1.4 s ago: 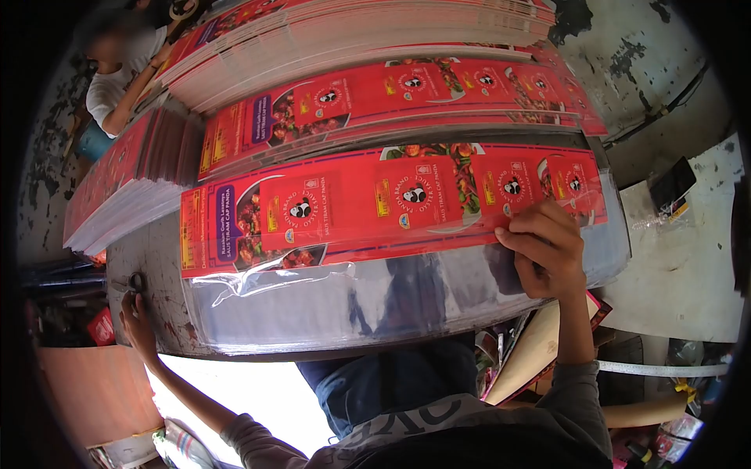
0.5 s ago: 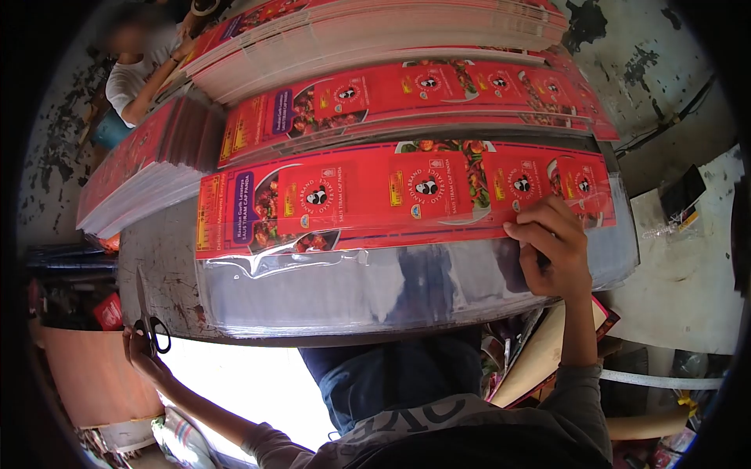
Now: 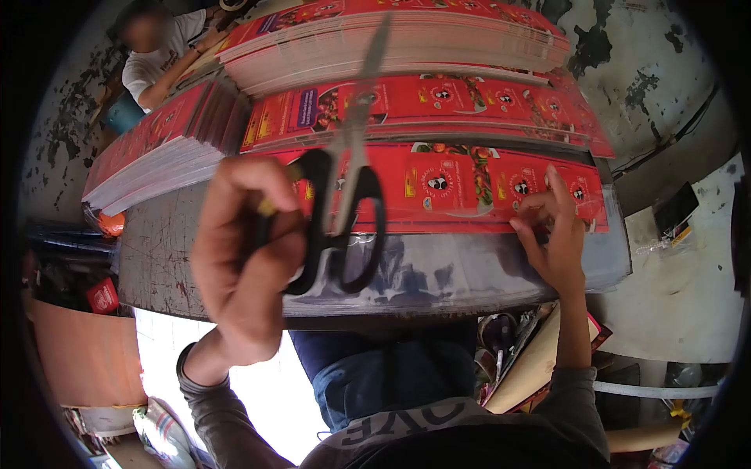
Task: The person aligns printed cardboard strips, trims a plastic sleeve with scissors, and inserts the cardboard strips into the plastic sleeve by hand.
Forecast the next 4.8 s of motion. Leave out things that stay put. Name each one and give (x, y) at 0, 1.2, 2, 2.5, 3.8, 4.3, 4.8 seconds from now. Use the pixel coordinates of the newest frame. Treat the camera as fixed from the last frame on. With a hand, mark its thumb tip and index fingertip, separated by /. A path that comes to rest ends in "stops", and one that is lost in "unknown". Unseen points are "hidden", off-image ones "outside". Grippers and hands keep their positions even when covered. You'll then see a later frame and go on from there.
black-handled scissors: (349, 158) (599, 243) (601, 218) (599, 215) (596, 212) stops
clear plastic sleeve: (425, 270) (425, 251) (425, 257) (424, 257) stops
left hand: (284, 240)/(286, 196) (452, 245)/(472, 233) (453, 256)/(473, 244) (452, 254)/(472, 245) (456, 257)/(469, 251) (454, 259)/(468, 253) (455, 258)/(463, 254)
right hand: (514, 224)/(533, 174) (601, 235)/(593, 171) (588, 207)/(553, 216) (588, 205)/(552, 216) (586, 204)/(550, 216) (589, 205)/(552, 226) (593, 209)/(557, 228)

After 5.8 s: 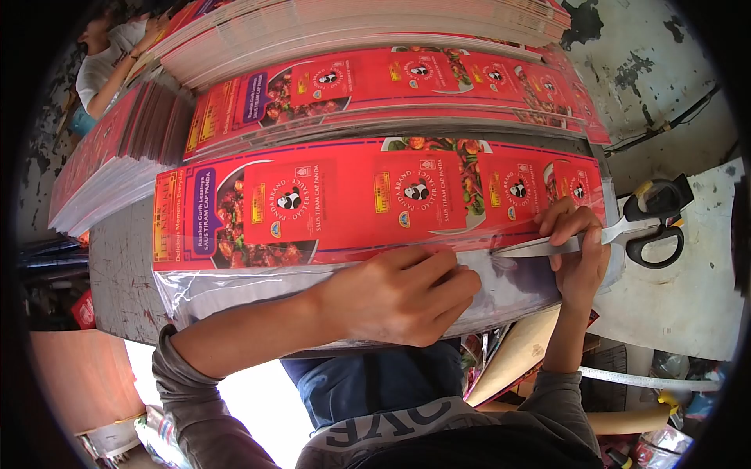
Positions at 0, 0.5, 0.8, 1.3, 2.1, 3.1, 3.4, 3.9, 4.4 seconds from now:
black-handled scissors: (608, 233) (606, 233) (609, 226) (576, 299) (501, 386) (491, 392) (445, 405) (509, 364) (347, 388)
left hand: (438, 285)/(447, 279) (443, 283)/(446, 281) (441, 282)/(448, 279) (417, 198)/(425, 174) (188, 278)/(168, 245) (160, 280)/(158, 265) (163, 285)/(162, 270) (146, 299)/(146, 283) (373, 432)/(374, 384)
right hand: (600, 229)/(554, 239) (595, 224)/(554, 239) (612, 220)/(567, 248) (552, 280)/(556, 255) (486, 365)/(497, 367) (458, 380)/(474, 381) (428, 390)/(437, 393) (481, 355)/(495, 356) (346, 390)/(336, 390)

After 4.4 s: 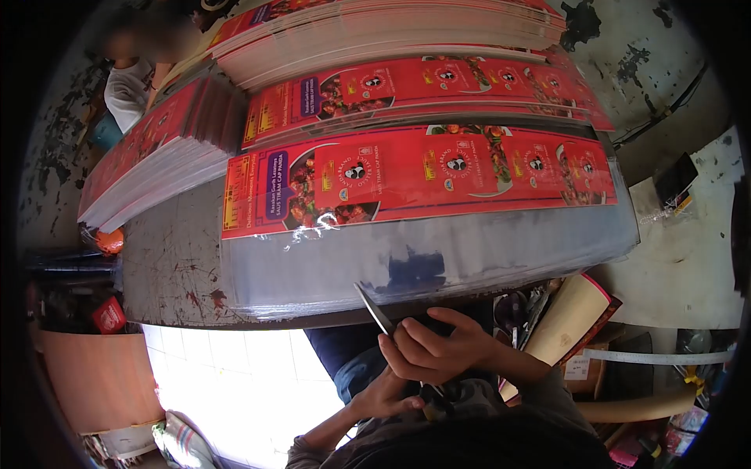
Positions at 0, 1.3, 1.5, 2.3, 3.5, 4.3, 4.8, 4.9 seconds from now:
black-handled scissors: (402, 346) (153, 252) (157, 254) (169, 266) stops
red printed cardboard strip: (437, 168) (437, 168) (437, 168) (423, 172) (423, 194) (425, 204) (426, 217) (427, 217)
left hand: (420, 404)/(419, 358) (155, 248)/(147, 254) (158, 250)/(148, 252) (279, 187)/(266, 141) (277, 197)/(253, 164) (260, 185)/(248, 169) (265, 200)/(246, 188) (278, 213)/(254, 188)
right hand: (401, 347)/(394, 344) (391, 405)/(362, 390) (401, 359)/(393, 327) (540, 184)/(531, 124) (581, 164)/(583, 138) (581, 161)/(589, 140) (580, 168)/(596, 152) (579, 170)/(594, 152)

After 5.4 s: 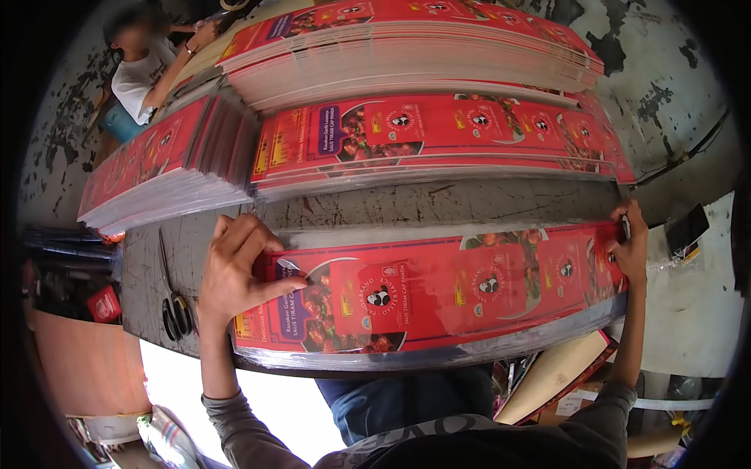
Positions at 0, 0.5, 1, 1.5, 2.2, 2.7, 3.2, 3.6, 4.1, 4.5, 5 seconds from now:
red printed cardboard strip: (446, 287) (445, 295) (446, 295) (445, 305) (455, 363) (447, 407) (438, 401) (444, 345) (444, 316) (469, 259) (451, 128)
clear plastic sleeve: (446, 303) (445, 304) (447, 304) (446, 319) (458, 392) (448, 413) (438, 410) (444, 337) (443, 304) (476, 283) (460, 137)
left hand: (304, 286)/(272, 252) (272, 268)/(252, 254) (264, 256)/(246, 253) (264, 251)/(249, 250) (211, 349)/(181, 301) (217, 420)/(233, 404) (245, 431)/(267, 388) (214, 380)/(234, 346) (155, 312)/(182, 290) (141, 285)/(160, 250) (285, 129)/(254, 73)
right hand: (597, 246)/(619, 217) (599, 243)/(620, 227) (605, 230)/(621, 232) (611, 223)/(623, 230) (677, 281)/(674, 276) (665, 356)/(667, 330) (642, 386)/(643, 367) (634, 374)/(645, 353) (349, 420)/(367, 378) (630, 277)/(629, 259) (625, 147)/(620, 156)

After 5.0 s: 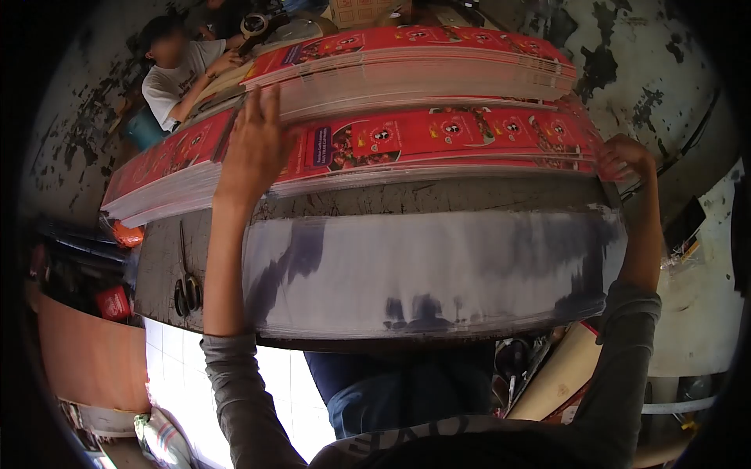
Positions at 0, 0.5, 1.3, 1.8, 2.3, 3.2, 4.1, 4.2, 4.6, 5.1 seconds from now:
stack of sleeved red strips: (428, 147) (428, 147) (428, 147) (428, 143) (438, 133) (444, 154) (437, 142) (435, 142) (432, 138) (426, 135)
left hand: (295, 133)/(273, 89) (341, 183)/(350, 145) (345, 184)/(345, 145) (348, 185)/(346, 145) (324, 132)/(279, 90) (310, 175)/(292, 133) (274, 120)/(269, 96) (273, 123)/(268, 97) (294, 155)/(278, 127) (265, 119)/(267, 113)
right hand: (605, 144)/(602, 153) (563, 112)/(581, 129) (583, 111)/(576, 125) (581, 112)/(574, 125) (635, 130)/(623, 123) (616, 161)/(613, 138) (624, 148)/(611, 129) (617, 144)/(607, 127) (602, 149)/(600, 132) (609, 138)/(595, 116)

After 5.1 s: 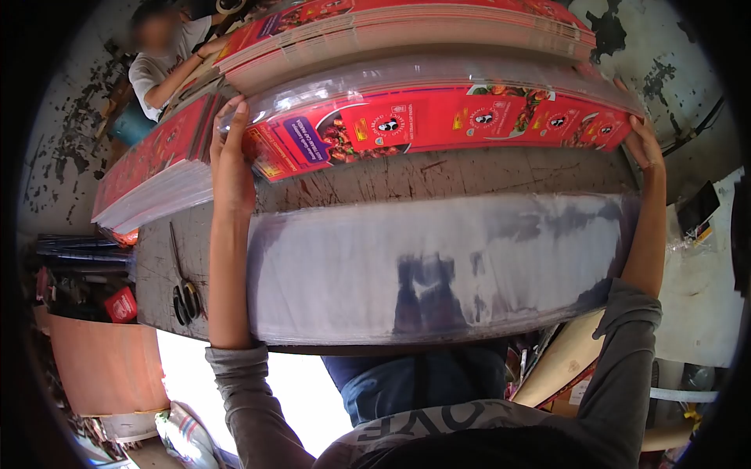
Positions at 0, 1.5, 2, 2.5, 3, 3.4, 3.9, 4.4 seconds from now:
stack of sleeved red strips: (437, 110) (436, 102) (437, 99) (438, 99) (418, 86) (238, 49) (209, 120) (168, 147)
left hand: (239, 106)/(243, 98) (279, 125)/(261, 109) (290, 136)/(265, 113) (287, 161)/(259, 127) (228, 170)/(200, 124) (55, 191)/(69, 186) (94, 213)/(99, 214) (122, 202)/(122, 209)
right hand: (634, 117)/(616, 90) (610, 124)/(608, 99) (606, 131)/(608, 102) (604, 134)/(602, 105) (608, 127)/(605, 100) (503, 20)/(489, 24) (272, 85)/(289, 106) (272, 83)/(283, 97)

